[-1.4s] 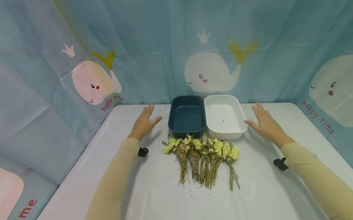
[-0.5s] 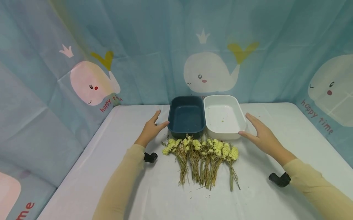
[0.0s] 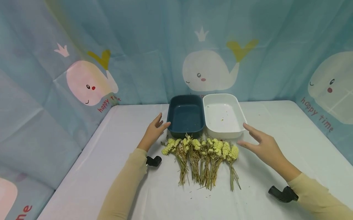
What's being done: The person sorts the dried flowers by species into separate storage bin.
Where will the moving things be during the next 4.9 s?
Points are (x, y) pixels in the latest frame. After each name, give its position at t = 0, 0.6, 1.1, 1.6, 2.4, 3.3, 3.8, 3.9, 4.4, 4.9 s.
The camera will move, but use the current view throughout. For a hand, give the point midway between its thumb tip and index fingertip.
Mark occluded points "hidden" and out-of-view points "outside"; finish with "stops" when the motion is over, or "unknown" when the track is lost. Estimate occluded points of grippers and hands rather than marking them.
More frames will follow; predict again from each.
bunch of yellow dried flowers: (231, 161) (231, 161) (231, 161) (231, 161) (231, 161) (231, 163) (236, 162) (235, 163) (235, 155) (228, 125)
right hand: (239, 133) (239, 145) (236, 156) (237, 166) (229, 170) (229, 170) (234, 169) (234, 169) (233, 159) (226, 129)

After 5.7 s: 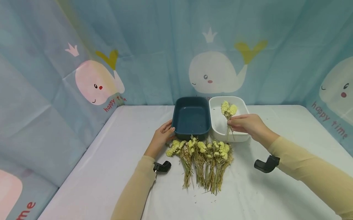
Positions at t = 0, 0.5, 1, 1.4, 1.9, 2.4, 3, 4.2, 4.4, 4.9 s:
bunch of yellow dried flowers: (229, 118) (226, 115) (226, 113) (225, 113) (222, 116) (222, 118) (222, 120) stops
right hand: (226, 121) (223, 118) (222, 115) (221, 114) (219, 118) (219, 121) (220, 123) (223, 120) (225, 123) (225, 136)

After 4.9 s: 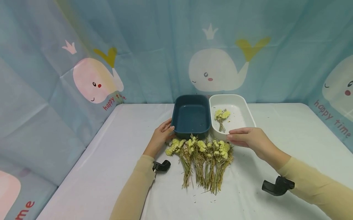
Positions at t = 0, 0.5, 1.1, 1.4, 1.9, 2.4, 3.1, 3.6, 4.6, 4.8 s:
right hand: (225, 136) (228, 148) (228, 157) (227, 161) (225, 165) (222, 167) (217, 167) (215, 168) stops

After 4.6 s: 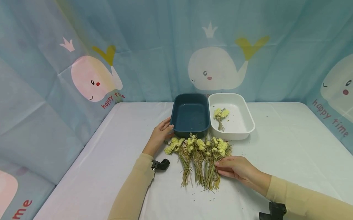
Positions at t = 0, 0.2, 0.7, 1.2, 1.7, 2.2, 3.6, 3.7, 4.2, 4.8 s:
bunch of yellow dried flowers: (217, 158) (217, 159) (218, 158) (221, 158) (223, 155) (225, 150) (226, 124) (225, 122) (229, 111) (229, 108)
right hand: (213, 166) (212, 165) (213, 165) (217, 164) (220, 162) (221, 155) (223, 127) (223, 126) (227, 115) (226, 110)

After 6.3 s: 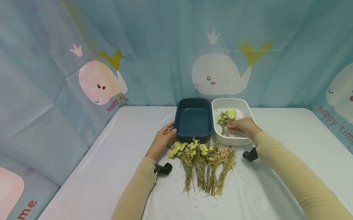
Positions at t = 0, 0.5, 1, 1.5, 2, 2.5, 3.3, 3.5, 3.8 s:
right hand: (225, 125) (225, 127) (228, 125) (221, 138) (210, 151) (199, 160) (192, 167) stops

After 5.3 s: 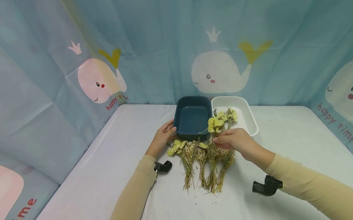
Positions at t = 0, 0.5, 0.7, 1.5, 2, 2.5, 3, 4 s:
bunch of yellow dried flowers: (214, 138) (214, 138) (213, 138) (220, 126) (229, 117) (231, 113) (228, 117) (225, 121)
right hand: (210, 142) (210, 141) (209, 141) (217, 128) (227, 118) (230, 112) (225, 116) (223, 122)

